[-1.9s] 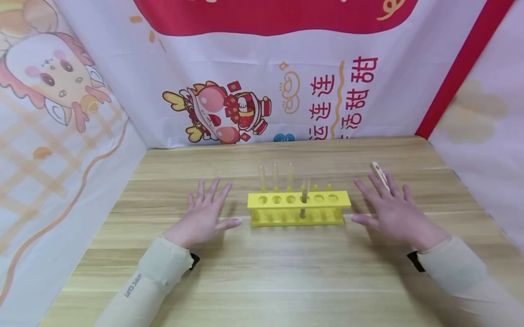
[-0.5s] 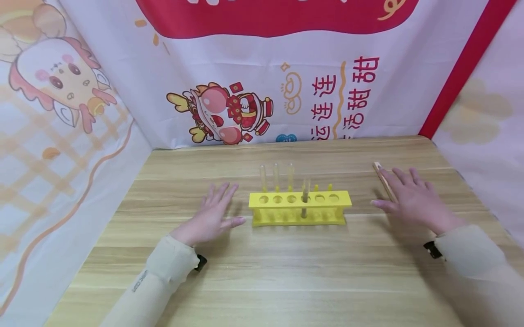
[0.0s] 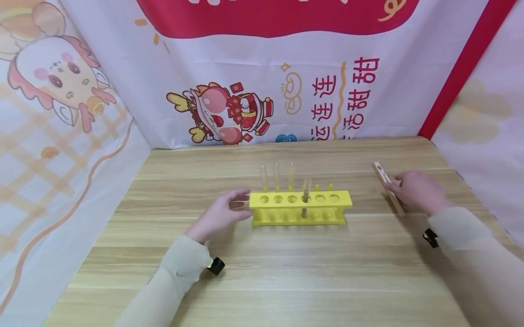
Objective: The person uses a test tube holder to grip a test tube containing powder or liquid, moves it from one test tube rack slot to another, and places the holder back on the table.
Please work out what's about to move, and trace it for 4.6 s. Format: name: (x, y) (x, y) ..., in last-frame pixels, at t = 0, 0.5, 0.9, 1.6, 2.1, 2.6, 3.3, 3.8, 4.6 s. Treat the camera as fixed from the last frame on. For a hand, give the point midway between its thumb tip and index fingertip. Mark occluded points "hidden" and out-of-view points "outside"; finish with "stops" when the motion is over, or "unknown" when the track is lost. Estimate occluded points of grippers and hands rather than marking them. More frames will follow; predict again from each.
wooden test tube holder: (388, 184) (386, 184) (383, 179) (368, 158) (341, 171) (329, 171) (326, 175) (325, 184) (323, 189)
left hand: (248, 201) (255, 205) (259, 207) stops
right hand: (383, 182) (380, 190) (385, 187) (371, 167) (346, 178) (336, 176) (333, 180) (330, 187) (328, 192)

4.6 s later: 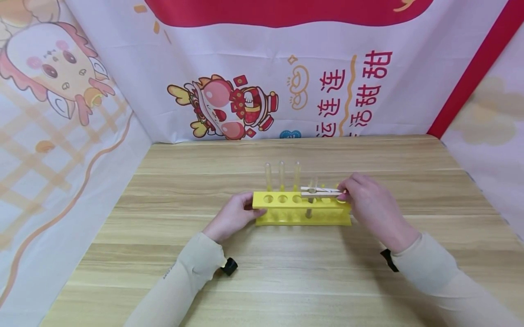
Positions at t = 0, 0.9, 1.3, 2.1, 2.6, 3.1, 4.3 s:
wooden test tube holder: (333, 193) (336, 183) (345, 170) (360, 154) (361, 155) (361, 160) (351, 184)
test tube with brown powder: (311, 197) (313, 191) (318, 178) (332, 160) (334, 161) (334, 165) (326, 191)
right hand: (336, 193) (339, 186) (348, 173) (365, 155) (366, 157) (366, 160) (353, 188)

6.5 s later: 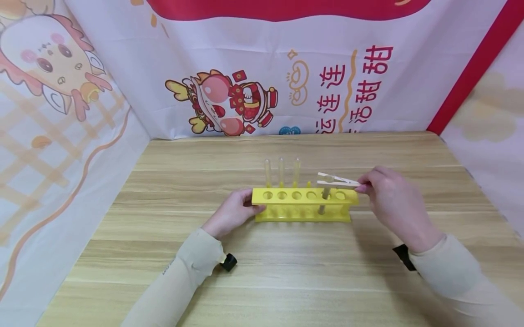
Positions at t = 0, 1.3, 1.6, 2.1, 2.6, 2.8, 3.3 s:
wooden test tube holder: (351, 183) (400, 152) (409, 156) (421, 173) (421, 186) (423, 192) (423, 193)
right hand: (355, 186) (400, 158) (406, 162) (419, 180) (421, 193) (417, 197) (415, 198)

